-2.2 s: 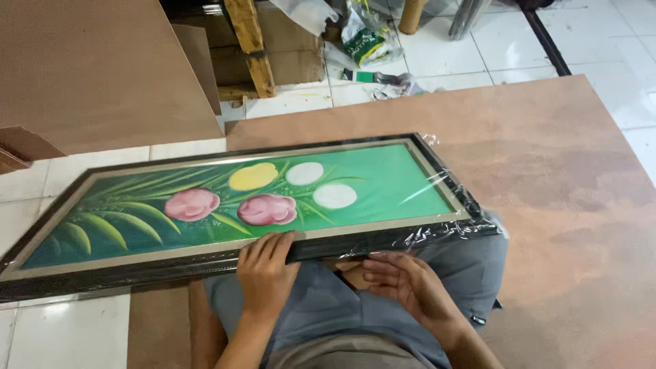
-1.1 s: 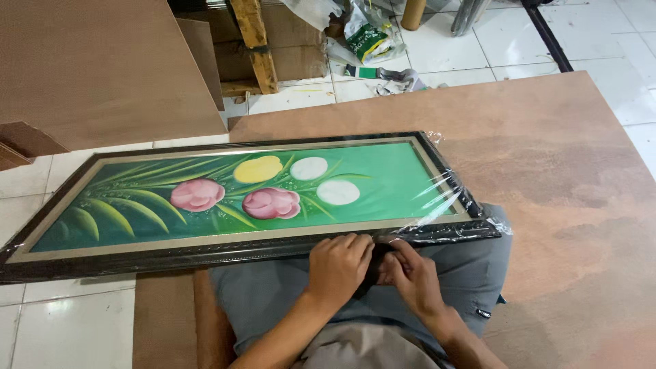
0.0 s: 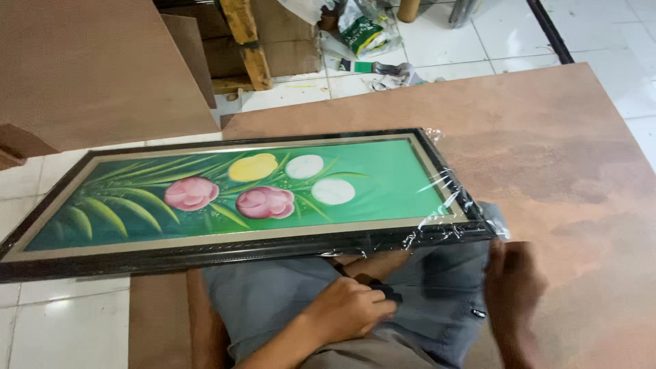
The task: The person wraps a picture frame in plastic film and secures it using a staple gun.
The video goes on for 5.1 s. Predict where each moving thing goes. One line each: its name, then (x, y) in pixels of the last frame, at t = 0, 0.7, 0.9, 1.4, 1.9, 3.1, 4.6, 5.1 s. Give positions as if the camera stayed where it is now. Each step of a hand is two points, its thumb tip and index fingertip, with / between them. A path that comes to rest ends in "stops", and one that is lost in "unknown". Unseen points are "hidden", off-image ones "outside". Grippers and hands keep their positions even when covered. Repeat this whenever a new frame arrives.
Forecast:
plastic-wrapped framed tulip painting: (250, 197) (245, 199) (245, 199) (244, 188) (212, 112) (203, 104) (198, 96) (203, 96)
left hand: (380, 309)/(379, 309) (262, 255)/(297, 237) (285, 270)/(279, 244) (244, 236)/(260, 221) (185, 70)/(187, 68) (315, 48)/(326, 40) (328, 35)/(328, 32) (324, 43)/(328, 48)
right hand: (497, 244)/(498, 254) (361, 263)/(354, 245) (390, 254)/(373, 239) (439, 235)/(437, 231) (448, 59)/(432, 59) (369, 48)/(362, 38) (350, 32)/(345, 30) (356, 35)/(347, 41)

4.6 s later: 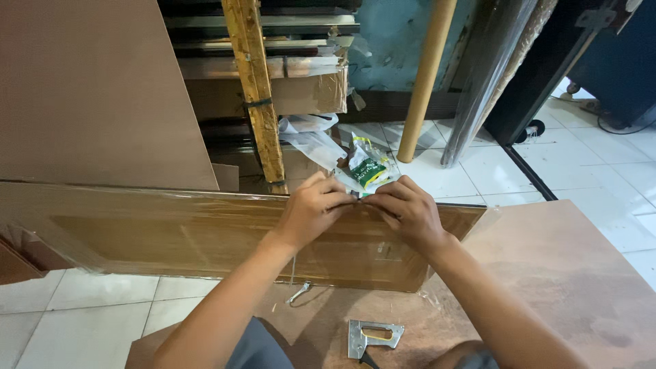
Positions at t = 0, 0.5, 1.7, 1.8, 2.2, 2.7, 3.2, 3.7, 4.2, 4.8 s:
plastic-wrapped framed tulip painting: (236, 238) (241, 236) (224, 230) (224, 231) (220, 234) (218, 234) (214, 236) (242, 238) (273, 235) (278, 235)
silver staple gun: (371, 337) (371, 337) (368, 334) (369, 334) (370, 230) (370, 214) (371, 220) (383, 324) (381, 329) (366, 302)
left hand: (353, 203)/(353, 202) (349, 209)/(352, 212) (355, 190)/(342, 194) (354, 191)/(340, 195) (352, 190)/(345, 196) (352, 191)/(343, 200) (352, 195)/(342, 200) (328, 206)/(314, 189) (366, 204)/(367, 185) (354, 187)/(368, 198)
right hand: (370, 202)/(367, 200) (375, 206)/(369, 209) (369, 340)/(370, 325) (362, 351)/(371, 331) (359, 254)/(371, 244) (361, 237)/(383, 219) (363, 246)/(380, 224) (377, 340)/(375, 331) (372, 341)/(375, 338) (358, 312)/(358, 311)

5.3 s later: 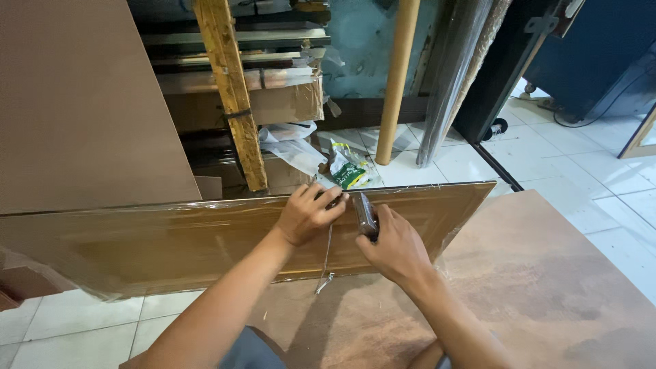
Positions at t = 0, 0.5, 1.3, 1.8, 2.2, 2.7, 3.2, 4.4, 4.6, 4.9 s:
plastic-wrapped framed tulip painting: (256, 240) (255, 241) (260, 266) (270, 351) (269, 356) (269, 353) (271, 349) (267, 346) (267, 343) (272, 342)
silver staple gun: (366, 216) (364, 219) (363, 333) hidden hidden hidden hidden hidden hidden hidden
left hand: (343, 200)/(342, 201) (342, 199)/(343, 201) (346, 244)/(331, 220) outside outside outside outside outside outside outside
right hand: (360, 237)/(373, 221) (355, 236)/(369, 216) (351, 359)/(358, 329) outside outside outside outside outside outside outside

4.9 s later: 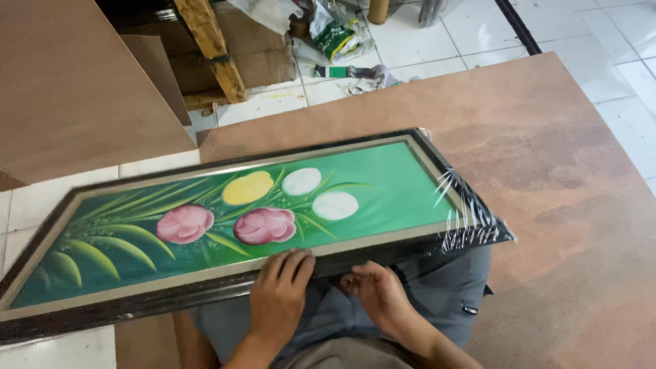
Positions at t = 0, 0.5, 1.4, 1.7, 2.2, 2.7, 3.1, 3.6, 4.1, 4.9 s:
plastic-wrapped framed tulip painting: (246, 218) (245, 174) (179, 127) (190, 126) (193, 116) (185, 116) (183, 112) (173, 121) (174, 115) (181, 107)
left hand: (306, 272)/(315, 256) (256, 164)/(272, 143) (317, 81)/(318, 50) (386, 54)/(390, 45) (395, 47)/(398, 45) (395, 42)/(400, 42) (392, 65)/(407, 55) (359, 142)/(367, 138) (364, 53)/(366, 40) (369, 50)/(370, 53)
right hand: (355, 268)/(356, 270) (377, 165)/(375, 162) (442, 54)/(443, 27) (457, 40)/(452, 31) (436, 60)/(439, 25) (412, 45)/(412, 38) (420, 57)/(418, 52) (429, 51)/(412, 57) (390, 48)/(415, 48) (402, 43)/(392, 45)

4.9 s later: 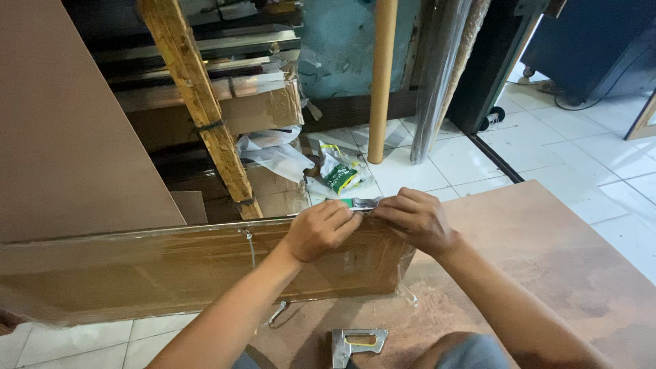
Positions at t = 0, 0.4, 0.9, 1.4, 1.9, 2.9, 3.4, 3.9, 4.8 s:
silver staple gun: (356, 344) (356, 344) (356, 344) (356, 344) (356, 344) (356, 344) (356, 344) (353, 339) (374, 237)
left hand: (356, 215)/(357, 216) (356, 211)/(356, 213) (357, 209)/(353, 210) (357, 211)/(355, 207) (358, 209)/(356, 210) (356, 209)/(354, 199) (355, 207)/(355, 208) stops
right hand: (381, 210)/(373, 212) (378, 210)/(372, 211) (378, 218)/(383, 210) (368, 210)/(368, 206) (371, 211)/(371, 208) (364, 213)/(385, 203) (356, 323)/(354, 302) (342, 331)/(352, 340) (361, 257)/(367, 255)

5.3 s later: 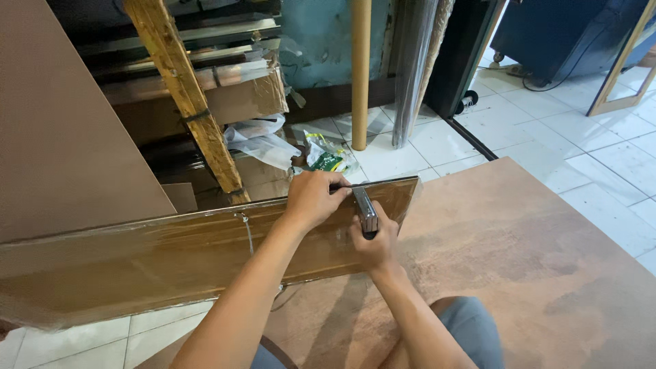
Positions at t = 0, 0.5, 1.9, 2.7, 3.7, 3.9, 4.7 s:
silver staple gun: (365, 212) (349, 275) (344, 316) (344, 316) (344, 323) (353, 322) (332, 210)
left hand: (346, 191)/(349, 189) (351, 194)/(350, 191) (314, 197)/(318, 196) (321, 195)/(312, 198) (321, 184)/(316, 184) (323, 185)/(318, 186) (320, 189)/(315, 187)
right hand: (354, 219)/(362, 223) (345, 291)/(353, 284) (335, 193)/(330, 193) (333, 195)/(337, 193) (343, 328)/(344, 305) (353, 329)/(356, 317) (328, 223)/(336, 216)

